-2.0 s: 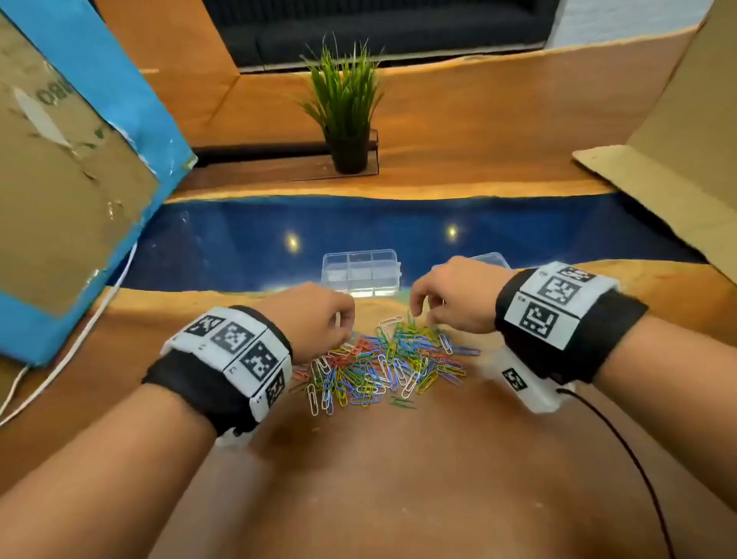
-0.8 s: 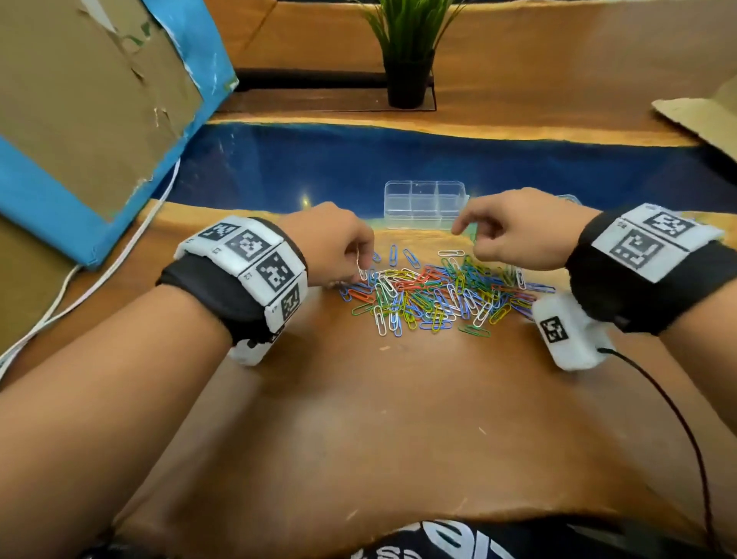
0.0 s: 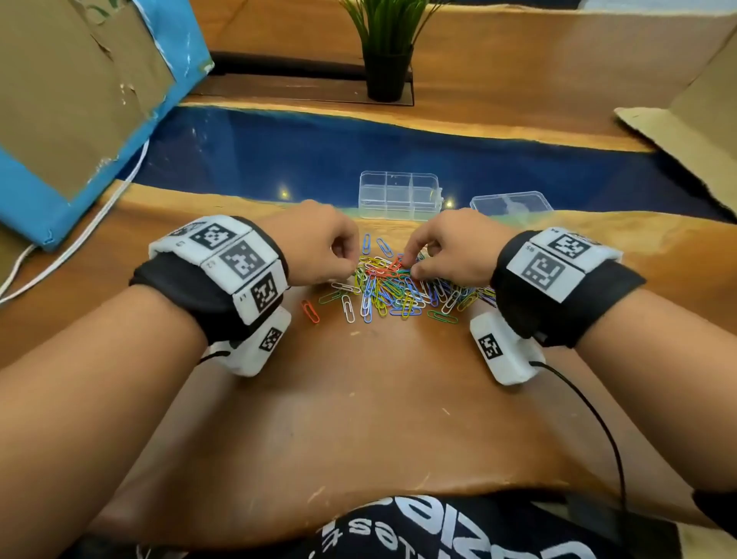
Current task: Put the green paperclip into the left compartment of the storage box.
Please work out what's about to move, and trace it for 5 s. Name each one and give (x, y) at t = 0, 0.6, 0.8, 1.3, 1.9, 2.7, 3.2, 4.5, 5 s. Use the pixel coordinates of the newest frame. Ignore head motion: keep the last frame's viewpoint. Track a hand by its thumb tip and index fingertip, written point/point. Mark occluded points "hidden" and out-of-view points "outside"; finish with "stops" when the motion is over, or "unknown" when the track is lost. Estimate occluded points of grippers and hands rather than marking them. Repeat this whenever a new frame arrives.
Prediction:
green paperclip: hidden hidden (422, 244) (390, 177) (373, 203) hidden hidden hidden hidden
left hand: (351, 261)/(353, 265) (336, 255)/(357, 260) (339, 250)/(360, 256) (345, 173)/(362, 171) (367, 182)/(375, 163) (417, 250)/(423, 240) (428, 247)/(433, 250) (460, 269)/(462, 268) (403, 197)/(398, 210)
right hand: (408, 267)/(403, 263) (402, 266)/(409, 270) (425, 234)/(436, 252) (386, 161)/(393, 182) (374, 176)/(371, 173) (421, 255)/(426, 247) (451, 238)/(436, 240) (481, 251)/(490, 262) (444, 223)/(426, 215)

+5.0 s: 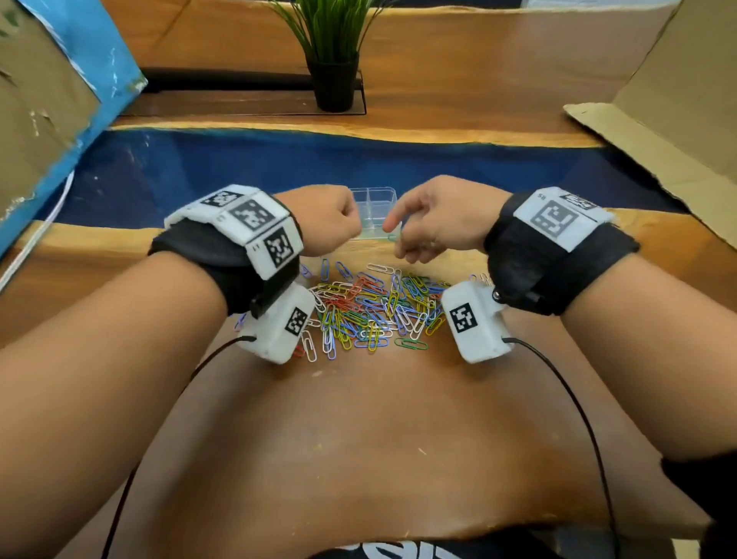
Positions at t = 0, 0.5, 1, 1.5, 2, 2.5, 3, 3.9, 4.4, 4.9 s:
left hand: (358, 218)/(355, 232) (322, 201)/(319, 208) (322, 192)/(340, 188) (319, 253)/(306, 257) (311, 306)/(303, 292) (295, 294)/(303, 288) (316, 295)/(310, 290) (314, 296)/(314, 302) (303, 283)/(318, 291) (315, 299)/(317, 295)
right hand: (404, 241)/(385, 234) (338, 195)/(325, 181) (348, 197)/(331, 180) (347, 248)/(344, 254) (341, 325)/(350, 311) (364, 302)/(349, 298) (375, 276)/(350, 276) (362, 326)/(357, 319) (359, 316)/(362, 316) (342, 318)/(366, 312)

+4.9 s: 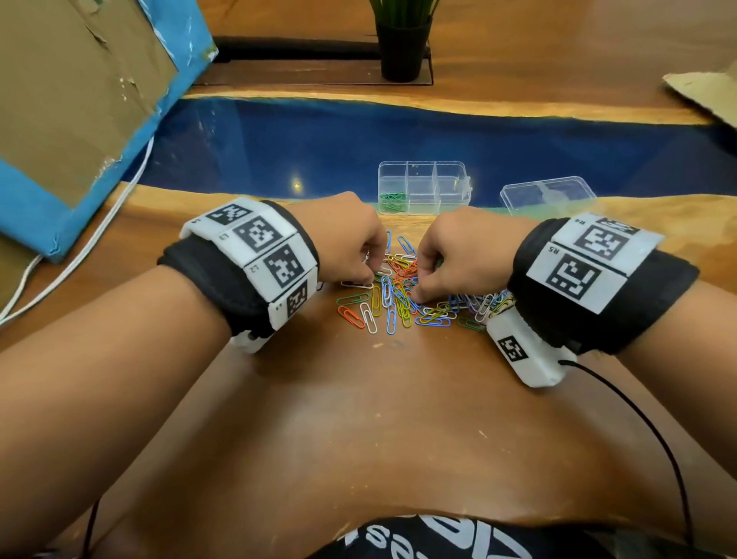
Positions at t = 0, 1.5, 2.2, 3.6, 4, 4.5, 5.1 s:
green paperclip: (352, 300) hidden (364, 241) hidden (411, 195) (391, 179) hidden
left hand: (376, 271)/(378, 269) (363, 302)/(357, 288) (381, 232)/(382, 243) (395, 222)/(393, 228) (401, 199)/(401, 205) (388, 177)/(391, 187) (391, 177)/(396, 163)
right hand: (403, 293)/(429, 289) (385, 282)/(391, 290) (370, 262)/(369, 263) (424, 229)/(425, 242) (403, 247)/(408, 273) (453, 207)/(419, 201) (398, 167)/(386, 145)

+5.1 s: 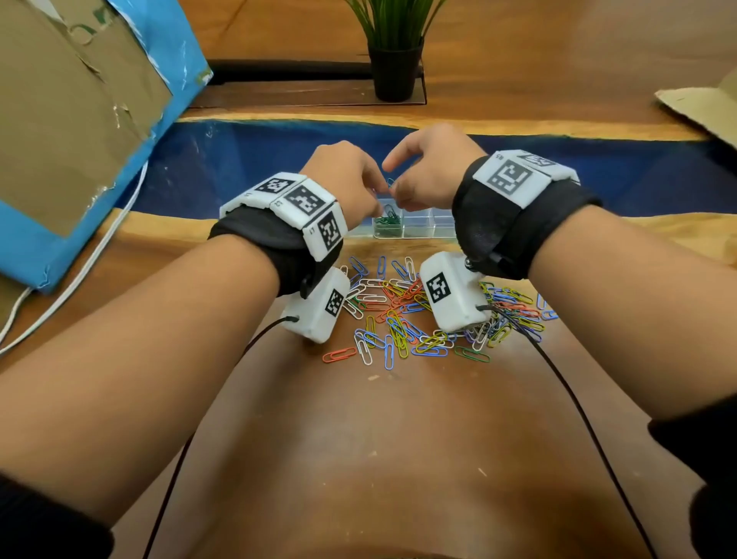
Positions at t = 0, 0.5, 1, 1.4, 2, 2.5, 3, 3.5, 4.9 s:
left hand: (385, 203)/(389, 188) (377, 218)/(378, 215) (431, 280)/(423, 276) (459, 291)/(464, 285) (446, 289)/(452, 278) (451, 289)/(450, 295) (468, 266)/(490, 274) (482, 289)/(479, 287) (481, 283)/(466, 282)
right hand: (391, 192)/(379, 171) (418, 197)/(402, 188) (469, 288)/(478, 287) (504, 283)/(496, 277) (487, 285)/(489, 282) (515, 273)/(492, 270) (537, 275)/(504, 299) (519, 306)/(518, 301) (518, 304)/(526, 310)

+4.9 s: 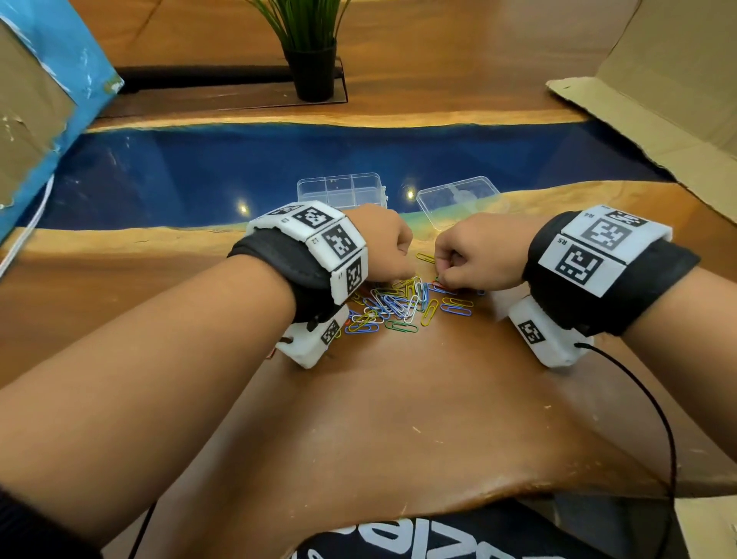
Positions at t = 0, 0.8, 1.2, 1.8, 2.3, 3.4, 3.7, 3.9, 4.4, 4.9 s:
left hand: (405, 261)/(389, 260) (374, 260)/(378, 266) (413, 324)/(408, 315) (396, 290)/(383, 291) (350, 232)/(341, 233) (282, 199)/(299, 169) (282, 222)/(288, 199) (288, 238)/(294, 219) (294, 267)/(284, 255) (299, 291)/(283, 276)
right hand: (440, 275)/(446, 279) (425, 286)/(411, 303) (420, 288)/(427, 282) (414, 300)/(439, 292) (406, 256)/(441, 275) (313, 182)/(297, 186) (309, 177)/(290, 183) (317, 194)/(306, 200) (314, 186)/(295, 195) (333, 207)/(321, 205)

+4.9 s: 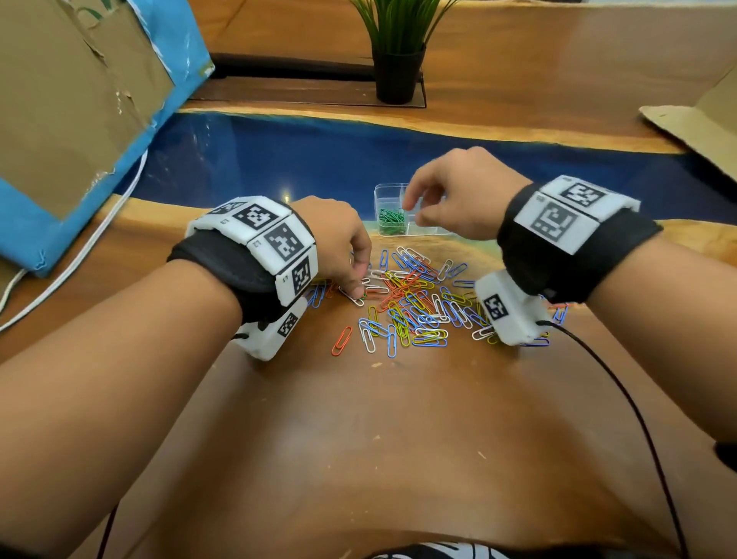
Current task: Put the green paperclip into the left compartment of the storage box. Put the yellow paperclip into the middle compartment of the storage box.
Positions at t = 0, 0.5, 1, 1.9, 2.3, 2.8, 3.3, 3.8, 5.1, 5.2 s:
green paperclip: hidden (364, 302) (354, 298) (389, 251) (406, 229) hidden hidden hidden hidden hidden
left hand: (368, 293)/(355, 276) (362, 294)/(352, 274) (353, 281)/(363, 292) (389, 287)/(391, 288) (394, 227)/(406, 228) (418, 215)/(416, 221) (462, 290)/(458, 290) (406, 257)/(421, 253) (396, 258)/(391, 266) (391, 243)/(386, 255)
right hand: (416, 214)/(403, 210) (465, 253)/(457, 241) (544, 264)/(539, 261) (467, 305)/(482, 300) (486, 298)/(473, 287) (501, 306)/(490, 297) (491, 263)/(502, 280) (461, 284)/(459, 289) (404, 296)/(421, 292) (402, 300)/(418, 297)

